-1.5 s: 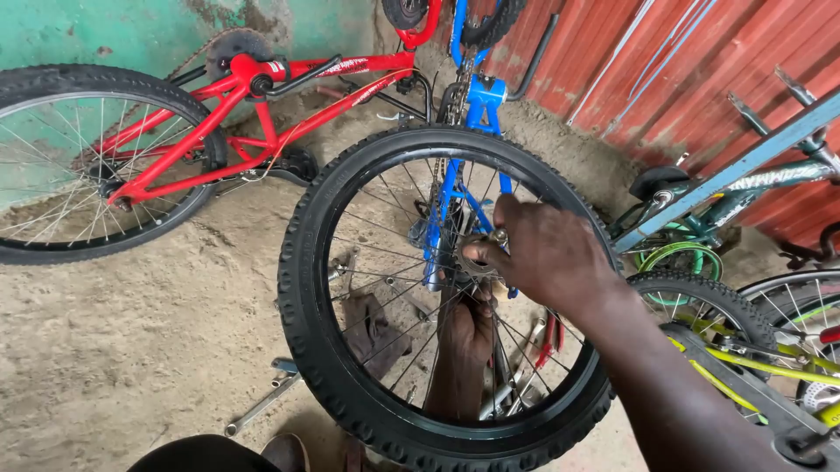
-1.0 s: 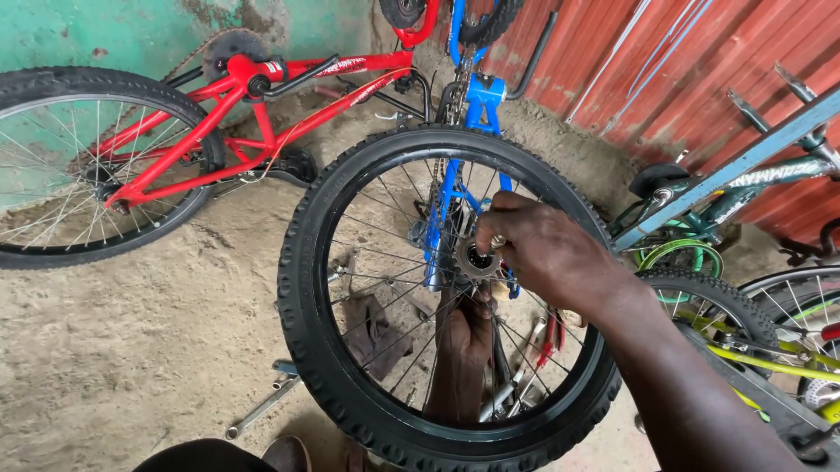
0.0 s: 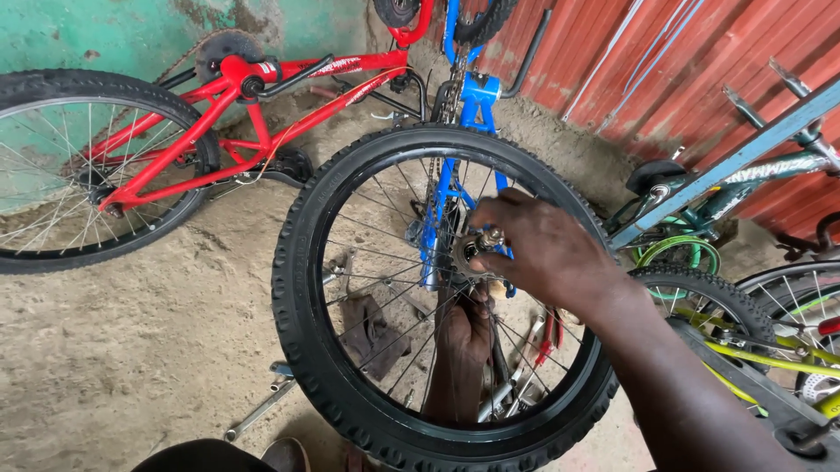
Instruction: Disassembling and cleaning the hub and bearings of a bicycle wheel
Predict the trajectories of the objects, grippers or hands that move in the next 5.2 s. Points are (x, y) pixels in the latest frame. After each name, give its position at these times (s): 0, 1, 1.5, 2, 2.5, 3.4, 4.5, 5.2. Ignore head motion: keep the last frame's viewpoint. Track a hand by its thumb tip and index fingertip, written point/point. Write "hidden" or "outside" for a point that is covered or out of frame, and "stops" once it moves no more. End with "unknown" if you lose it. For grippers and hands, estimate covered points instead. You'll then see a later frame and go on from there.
bicycle wheel with black rim and knobby tire: (454, 281) (446, 289) (430, 286) (443, 285) stops
right hand: (480, 259)/(477, 230) (496, 259)/(492, 257) (460, 246)/(500, 241) (466, 252)/(504, 244) (471, 248)/(498, 239) (479, 255)/(479, 251) (473, 254)/(472, 231) (475, 259)/(471, 251)

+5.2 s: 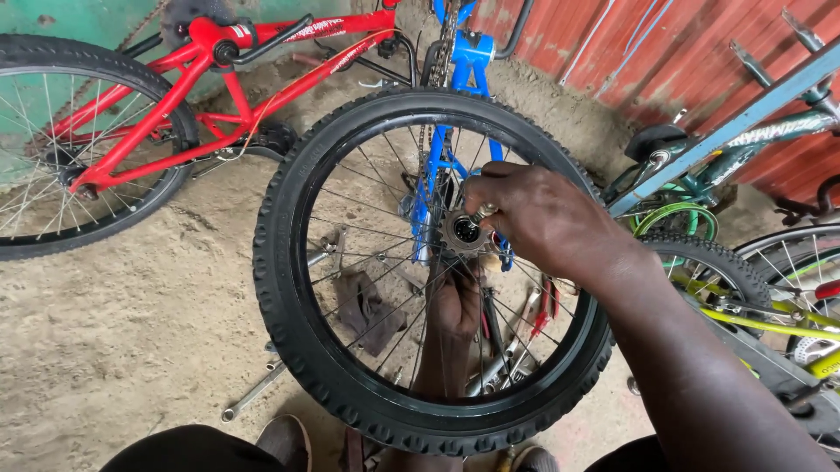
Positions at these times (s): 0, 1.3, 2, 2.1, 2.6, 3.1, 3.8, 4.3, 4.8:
left hand: (437, 261)/(450, 259) (460, 273)/(460, 268) (439, 259)/(454, 275) (436, 257)/(454, 278) (433, 246)/(451, 271) (434, 254)/(451, 275) (428, 251)/(443, 272) stops
right hand: (475, 222)/(471, 213) (459, 204)/(504, 216) (484, 233)/(471, 193) (467, 224)/(502, 202) (480, 212)/(492, 198) (464, 209)/(503, 215) (479, 216)/(462, 200) (468, 204)/(499, 217) (492, 236)/(465, 185)

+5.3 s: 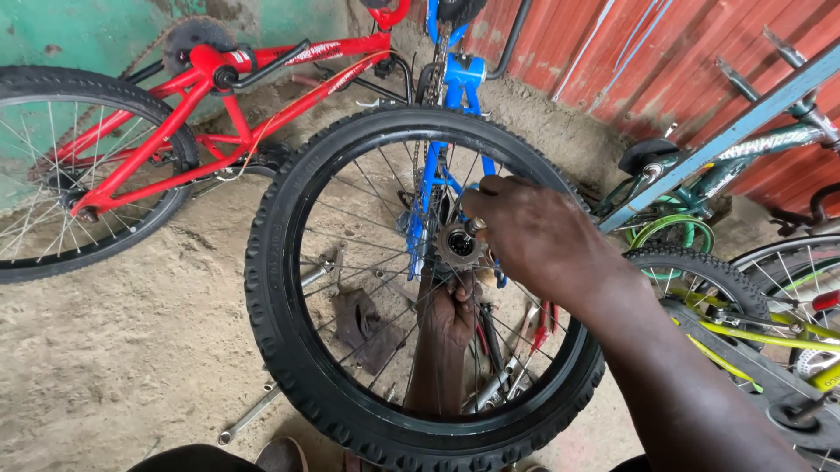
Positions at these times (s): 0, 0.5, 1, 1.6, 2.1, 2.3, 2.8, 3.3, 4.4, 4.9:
right hand: (480, 224)/(474, 219) (465, 228)/(469, 208) (451, 225)/(493, 223) (451, 220)/(487, 223) (452, 229)/(490, 219) (476, 231)/(468, 218) (468, 231)/(470, 217) (470, 235)/(478, 221) (444, 232)/(489, 213) (453, 250)/(483, 212)

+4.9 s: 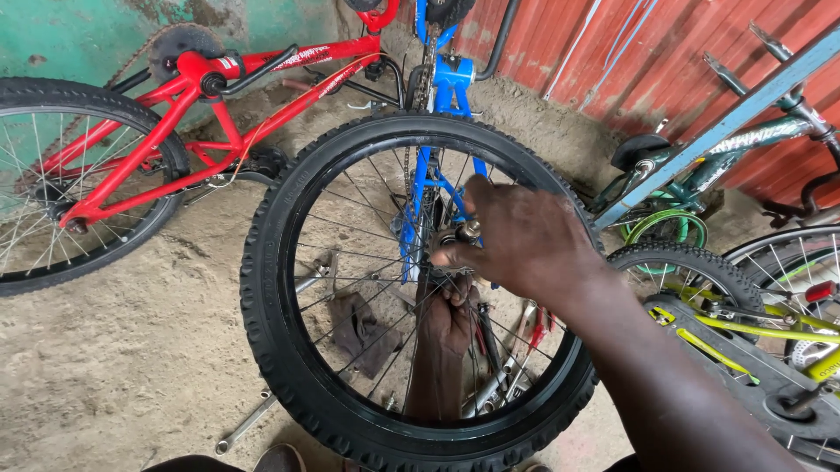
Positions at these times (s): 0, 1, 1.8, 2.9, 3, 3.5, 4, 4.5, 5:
metal axle rod with cone nut: (466, 232) (462, 223) (465, 217) (487, 199) (489, 198) (506, 185) (523, 187) (530, 195) (484, 199)
left hand: (430, 282)/(440, 297) (424, 287)/(435, 299) (437, 270)/(443, 295) (428, 269)/(439, 270) (432, 274)/(437, 277) (427, 273)/(447, 281) (408, 274)/(447, 271) (411, 271)/(451, 253) (410, 273)/(451, 254)
right hand: (447, 251)/(475, 214) (473, 226)/(453, 220) (486, 226)/(473, 200) (521, 195)/(510, 173) (524, 193)/(512, 173) (537, 164)/(533, 152) (559, 146)/(551, 136) (559, 136)/(552, 130) (494, 159)/(498, 146)

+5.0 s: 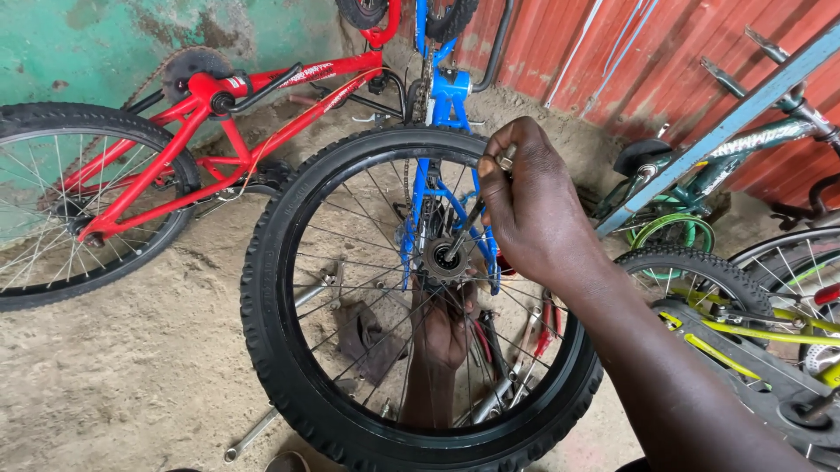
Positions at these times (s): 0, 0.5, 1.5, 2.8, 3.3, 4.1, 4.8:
right hand: (487, 170)/(491, 157) (474, 173)/(478, 164) (482, 163)/(475, 159) (479, 164)/(468, 160) (478, 163)/(471, 158) (483, 160)/(478, 157) (483, 158)/(479, 155)

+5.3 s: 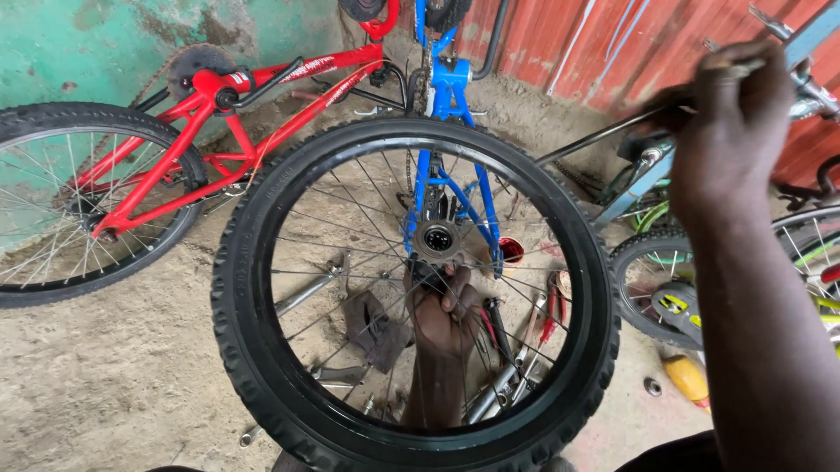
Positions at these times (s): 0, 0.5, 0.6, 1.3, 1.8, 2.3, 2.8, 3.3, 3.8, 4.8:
bicycle wheel with black rim and knobby tire: (423, 277) (416, 274) (415, 274) (421, 277) (581, 192) (494, 231) (480, 227) (470, 227) stops
left hand: (412, 267)/(443, 248) (406, 261)/(442, 260) (396, 263)/(439, 261) (397, 267)/(437, 260) (520, 126)/(513, 157) (488, 174)/(476, 183) (470, 167)/(460, 178) (473, 167)/(460, 181) (470, 171)/(455, 175) (461, 168)/(461, 177)
right hand: (713, 56)/(714, 58) (626, 330)/(644, 344) (629, 324)/(644, 337) (623, 203)/(598, 186) (586, 153)/(562, 146) (446, 244)/(448, 235) (463, 207)/(449, 190) (459, 209)/(453, 193) (459, 213)/(451, 198) (464, 205)/(453, 191)

